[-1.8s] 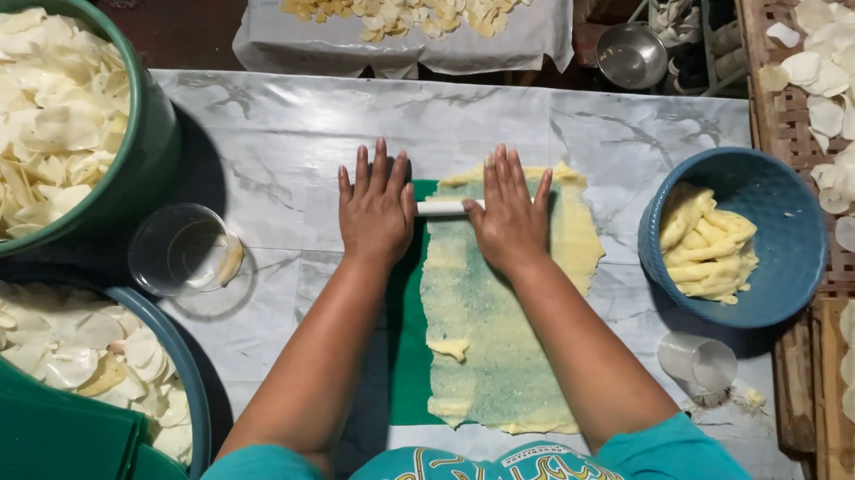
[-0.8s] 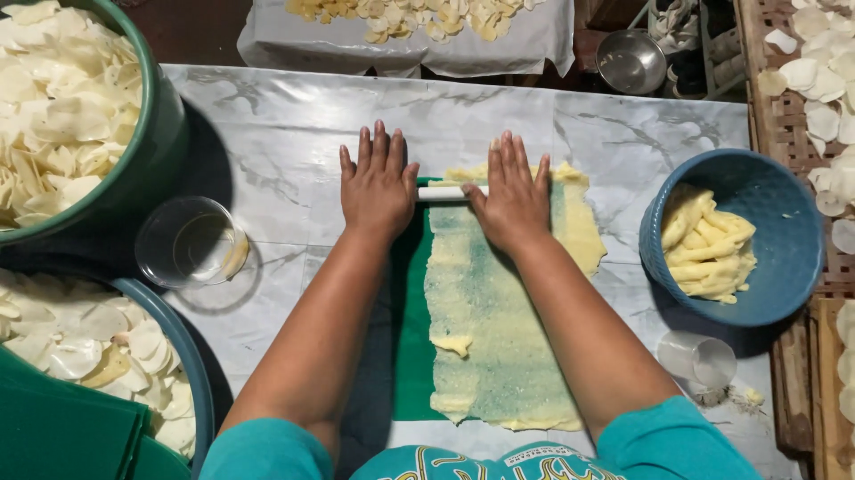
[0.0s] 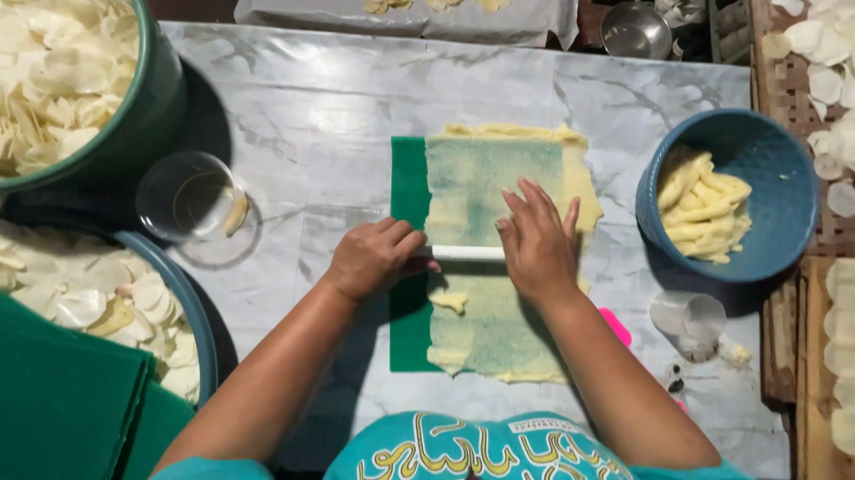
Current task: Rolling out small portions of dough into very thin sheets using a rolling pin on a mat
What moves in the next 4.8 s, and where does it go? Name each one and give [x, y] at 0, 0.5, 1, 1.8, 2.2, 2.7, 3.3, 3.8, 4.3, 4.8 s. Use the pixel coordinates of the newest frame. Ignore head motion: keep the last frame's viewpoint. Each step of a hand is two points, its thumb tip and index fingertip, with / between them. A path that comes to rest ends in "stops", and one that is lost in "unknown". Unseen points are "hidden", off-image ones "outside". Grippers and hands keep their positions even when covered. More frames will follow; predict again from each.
white rolling pin: [454, 253] [455, 284] [451, 267] [456, 287] [455, 295] [459, 363] [408, 240] [406, 229] [399, 227] [398, 229]
left hand: [424, 249]/[421, 244] [428, 261]/[424, 235] [425, 225]/[408, 189] [434, 260]/[420, 223] [425, 235]/[402, 198] [414, 374]/[419, 331] [370, 289]/[362, 275] [368, 280]/[361, 269] stops
right hand: [498, 221]/[505, 196] [488, 295]/[484, 278] [471, 245]/[489, 211] [480, 267]/[505, 233] [496, 239]/[522, 205] [497, 382]/[496, 341] [753, 262]/[757, 260] [710, 225]/[734, 222] [680, 242]/[679, 219] [752, 207]/[761, 187]

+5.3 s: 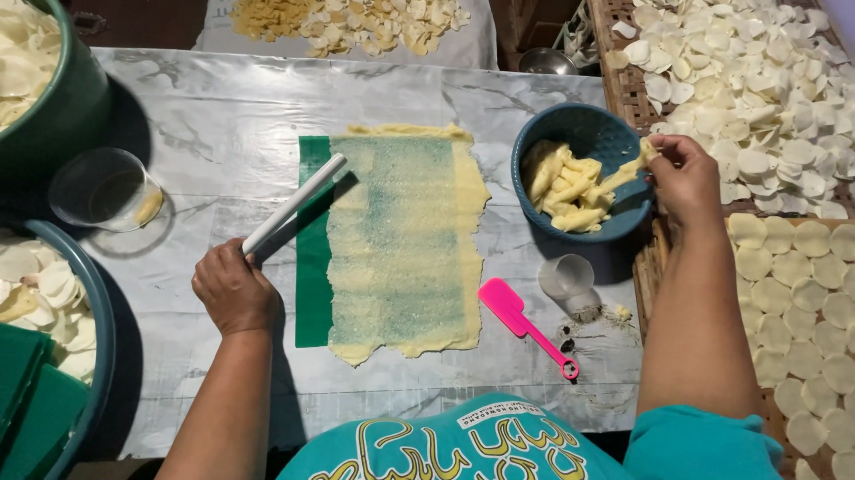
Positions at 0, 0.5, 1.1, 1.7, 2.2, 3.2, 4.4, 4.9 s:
white rolling pin: [290, 208] [286, 206] [301, 201] [307, 208] [338, 267] [335, 254] [331, 280] [323, 264]
small strip of yellow dough: [627, 172] [614, 146] [309, 270] [306, 259] [259, 250] stops
left hand: [249, 265]/[242, 243] [246, 264]/[238, 244] [262, 252]/[254, 240] [267, 256]/[259, 242] [299, 274]/[306, 260] [297, 257]/[307, 244] [288, 284]/[299, 268] [295, 266]/[287, 228]
right hand: [650, 158]/[648, 142] [643, 123]/[652, 114] [345, 244]/[355, 234] [352, 241]/[349, 224] [384, 272]/[383, 252] [368, 238]/[382, 217] [370, 292]/[360, 268] [348, 277]/[360, 237]

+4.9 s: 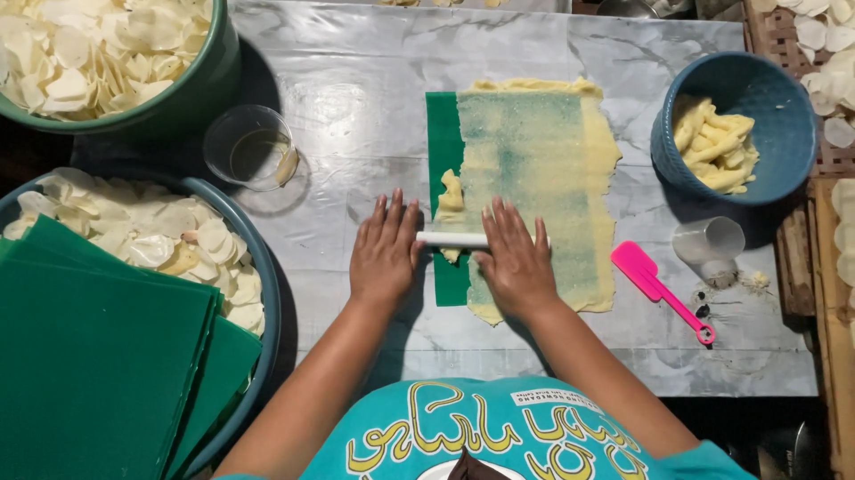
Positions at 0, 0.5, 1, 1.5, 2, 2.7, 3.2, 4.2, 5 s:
white rolling pin: [449, 239] [452, 219] [465, 211] [459, 193] [450, 208] [454, 234] [458, 254] [449, 196] [450, 223]
left hand: [423, 240]/[413, 203] [433, 206]/[422, 176] [419, 211]/[437, 199] [426, 164]/[417, 134] [413, 183]/[400, 155] [412, 228]/[400, 194] [425, 231]/[413, 200] [413, 180]/[406, 156] [413, 207]/[402, 172]
right hand: [475, 252]/[484, 211] [477, 208]/[487, 173] [518, 224]/[504, 198] [488, 165]/[506, 142] [477, 187]/[493, 155] [488, 236]/[503, 197] [489, 237]/[497, 203] [487, 176]/[495, 153] [486, 213]/[503, 177]

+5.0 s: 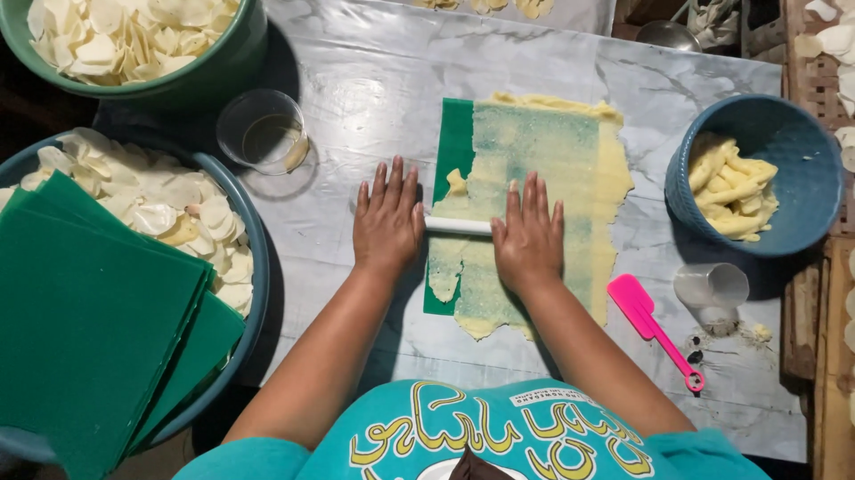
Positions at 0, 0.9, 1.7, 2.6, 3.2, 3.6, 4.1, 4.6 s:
white rolling pin: [454, 225] [463, 239] [465, 302] [459, 214] [457, 244] [463, 189] [467, 195] [463, 210]
left hand: [421, 206]/[414, 170] [433, 189]/[418, 154] [419, 310]/[421, 272] [433, 194]/[422, 169] [406, 254]/[418, 221] [413, 189]/[434, 173] [438, 201]/[438, 168] [442, 178]/[439, 161]
right hand: [491, 220]/[512, 187] [498, 201]/[515, 175] [501, 341]/[509, 299] [481, 213]/[504, 183] [490, 269]/[496, 234] [506, 212]/[500, 186] [488, 216]/[504, 181] [493, 240]/[493, 218]

